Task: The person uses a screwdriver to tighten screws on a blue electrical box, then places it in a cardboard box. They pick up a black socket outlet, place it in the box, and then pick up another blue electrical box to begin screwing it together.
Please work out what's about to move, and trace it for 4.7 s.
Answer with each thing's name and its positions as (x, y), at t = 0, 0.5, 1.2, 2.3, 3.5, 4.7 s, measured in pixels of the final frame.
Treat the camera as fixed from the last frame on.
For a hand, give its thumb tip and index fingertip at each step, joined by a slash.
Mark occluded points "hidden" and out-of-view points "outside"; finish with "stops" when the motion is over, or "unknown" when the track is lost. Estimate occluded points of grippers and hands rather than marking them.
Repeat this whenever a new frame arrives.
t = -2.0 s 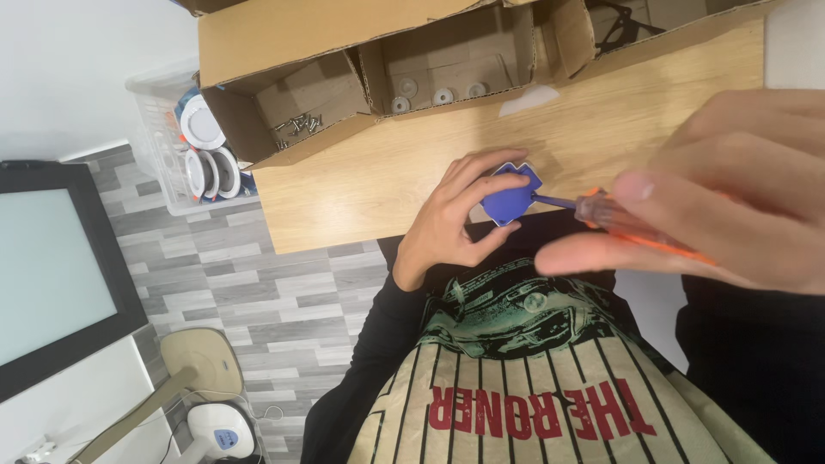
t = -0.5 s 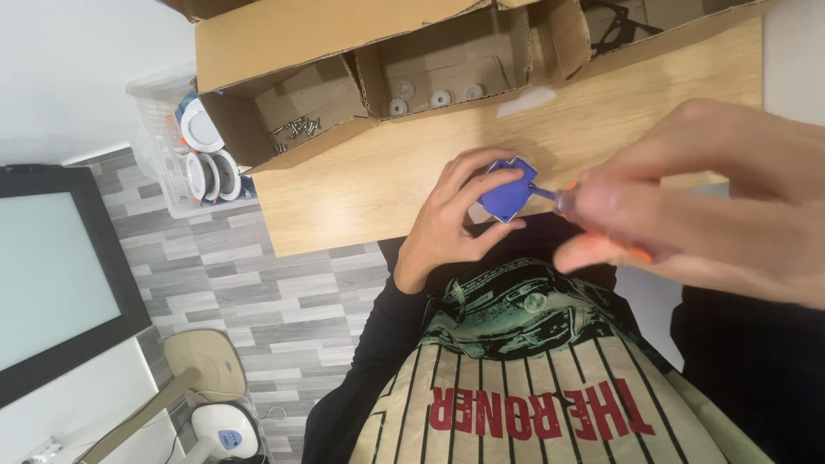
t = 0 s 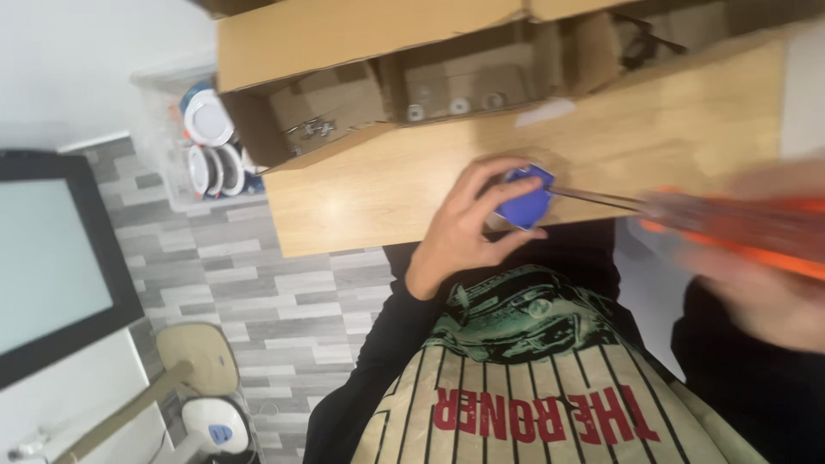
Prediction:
orange-handled screwdriver: (660, 210) (506, 93) (379, 90) (646, 143) (727, 168) (638, 204)
blue-lidded electrical box: (525, 198) (516, 172) (505, 171) (510, 195) (504, 190) (518, 198)
small silver screw: (547, 188) (538, 155) hidden hidden (527, 171) (527, 170)
small silver screw: hidden hidden hidden (423, 178) (522, 200) (545, 207)
left hand: (549, 238)/(539, 182) (515, 183)/(516, 156) (503, 195)/(503, 159) (428, 199)/(416, 167) (534, 239)/(520, 179) (530, 224)/(526, 160)
right hand: (701, 218)/(671, 223) (554, 102)/(545, 49) (413, 107)/(413, 73) (753, 146)/(703, 106) (808, 187)/(758, 130) (647, 234)/(672, 185)

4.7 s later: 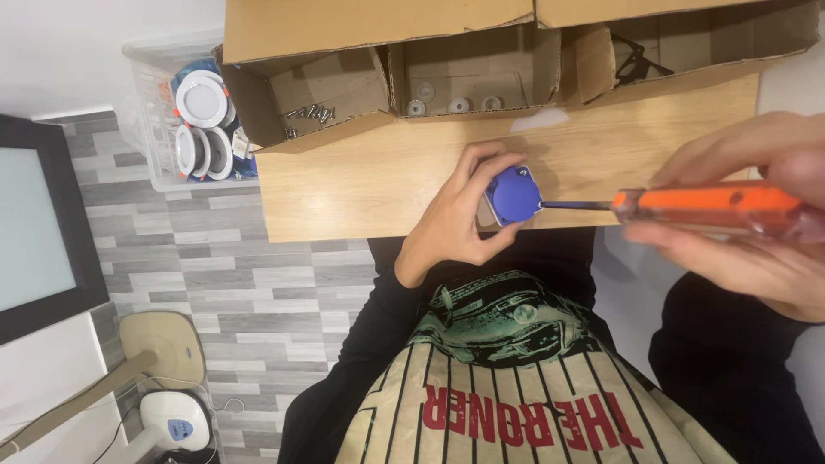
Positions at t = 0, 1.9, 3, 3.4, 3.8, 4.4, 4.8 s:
orange-handled screwdriver: (632, 206) (622, 221) (609, 216) (606, 216) (610, 209) (598, 214) (604, 214)
right hand: (638, 237)/(665, 189) (597, 258)/(741, 210) (674, 233)/(664, 209) (633, 224)/(743, 231) (661, 241)/(613, 195) (571, 260)/(702, 221) (660, 235)/(628, 203)

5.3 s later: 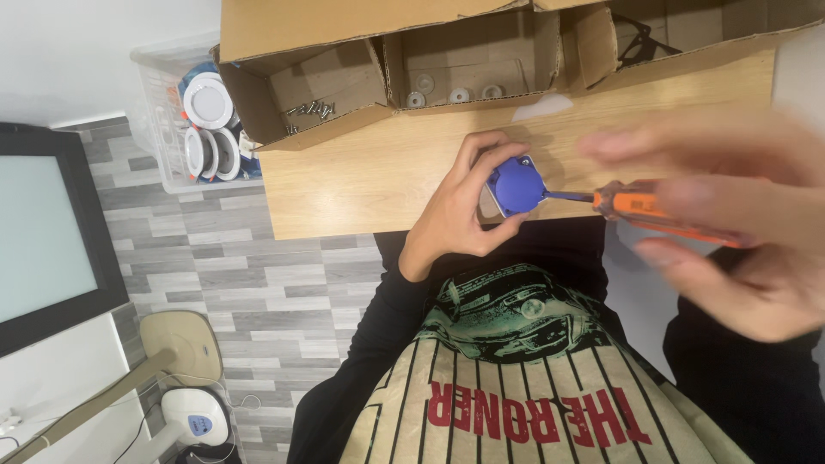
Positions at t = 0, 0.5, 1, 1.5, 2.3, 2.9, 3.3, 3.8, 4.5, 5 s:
orange-handled screwdriver: (611, 200) (614, 201) (616, 207) (608, 201) (704, 167) (442, 70) (377, 72) (372, 77) (355, 90) (413, 76)
blue-lidded electrical box: (517, 186) (517, 186) (517, 186) (517, 185) (509, 196) (533, 176) (510, 166) (502, 165) (497, 178) (517, 177)
small silver screw: (544, 193) (544, 195) (546, 194) (548, 192) hidden hidden hidden hidden hidden (493, 161)
left hand: (528, 214)/(526, 151) (528, 215)/(527, 152) (528, 214)/(527, 151) (526, 212)/(527, 149) (536, 233)/(517, 165) (539, 203)/(517, 145) (499, 175)/(489, 138) (503, 197)/(487, 134) (513, 207)/(480, 134) (511, 209)/(494, 140)
right hand: (639, 242)/(657, 198) (611, 245)/(603, 204) (689, 228)/(632, 207) (619, 231)/(626, 174) (696, 183)/(702, 178) (492, 89)/(516, 53) (416, 84)/(428, 65) (409, 83)/(416, 67) (388, 91)/(386, 67) (475, 77)/(503, 45)

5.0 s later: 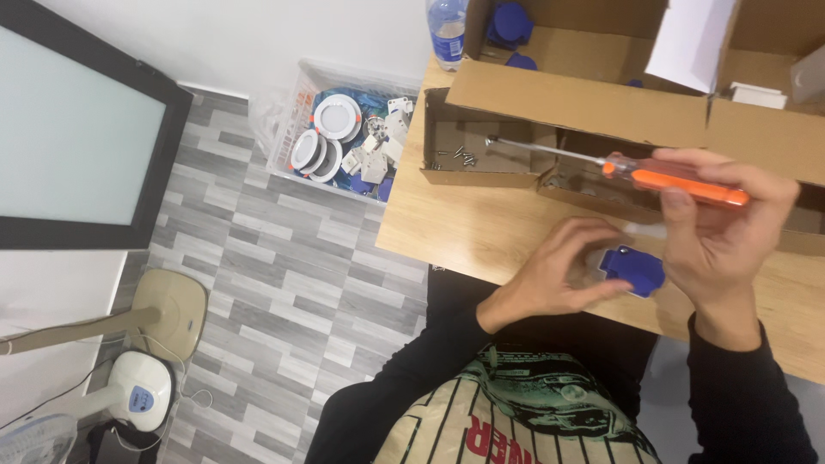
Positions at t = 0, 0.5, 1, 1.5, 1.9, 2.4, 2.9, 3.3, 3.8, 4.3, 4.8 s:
orange-handled screwdriver: (619, 166) (670, 194) (687, 198) (706, 216) (736, 234) (780, 280) (824, 358) (800, 330) (782, 320) (801, 321) (790, 325)
blue-lidded electrical box: (632, 271) (635, 272) (635, 272) (635, 272) (635, 272) (635, 272) (637, 271) (631, 288) stops
small silver screw: (489, 142) (516, 154) (528, 152) (532, 168) (558, 189) (586, 241) (620, 303) (662, 298) (693, 292) (712, 292) (703, 292)
left hand: (621, 294)/(621, 235) (524, 203)/(510, 180) (517, 152)/(518, 145) (530, 167)/(528, 160) (558, 194)/(552, 185) (595, 248)/(590, 242) (632, 308)/(661, 271) (627, 313)/(654, 280) (643, 323)/(659, 271) stops
right hand: (670, 184)/(710, 171) (736, 214)/(784, 206) (756, 221)/(805, 211) (792, 243)/outside outside outside outside outside outside/(795, 304) (811, 358)/outside (789, 365)/outside

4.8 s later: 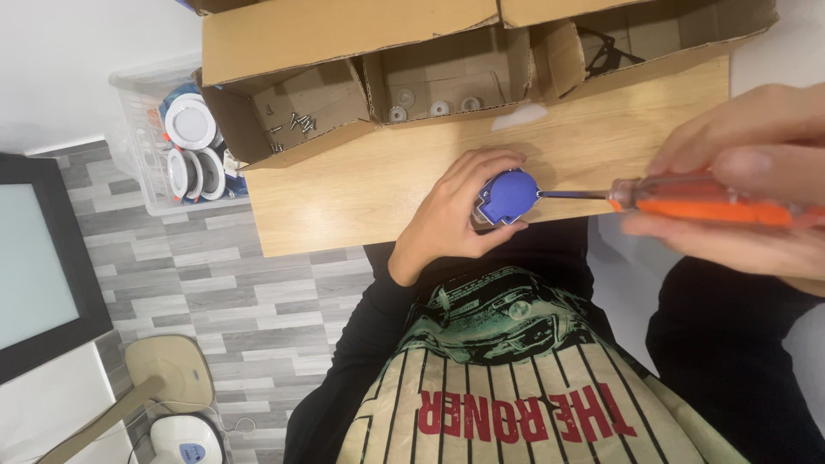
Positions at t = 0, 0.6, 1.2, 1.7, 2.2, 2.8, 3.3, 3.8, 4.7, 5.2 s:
orange-handled screwdriver: (627, 196) (624, 194) (619, 195) (621, 190) (625, 185) (615, 198) (620, 200) (615, 195) (610, 194) (608, 201)
right hand: (644, 235)/(711, 175) (662, 211)/(634, 176) (613, 223)/(693, 153) (634, 226)/(638, 166) (678, 207)/(690, 148) (578, 221)/(681, 196) (706, 199)/(647, 193) (572, 244)/(680, 166) (576, 230)/(656, 152) (667, 208)/(607, 199)

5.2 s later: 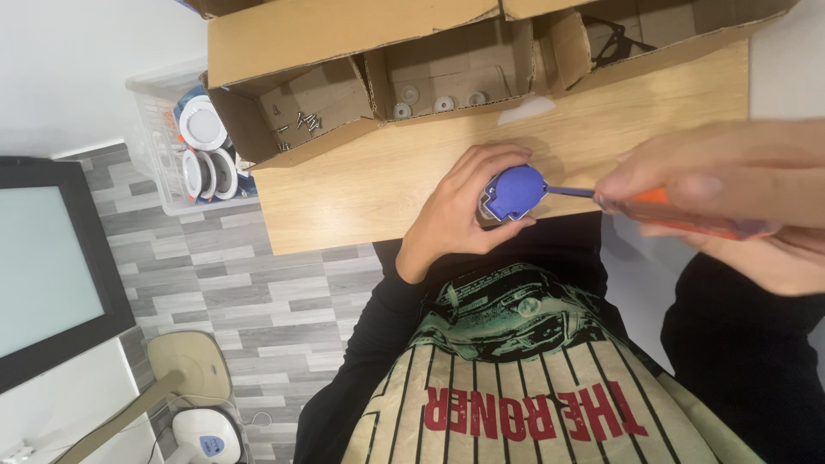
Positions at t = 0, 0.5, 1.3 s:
orange-handled screwdriver: (612, 197) (609, 196) (591, 179)
right hand: (673, 205)/(612, 195) (607, 230)/(649, 157) (677, 108)/(652, 119)

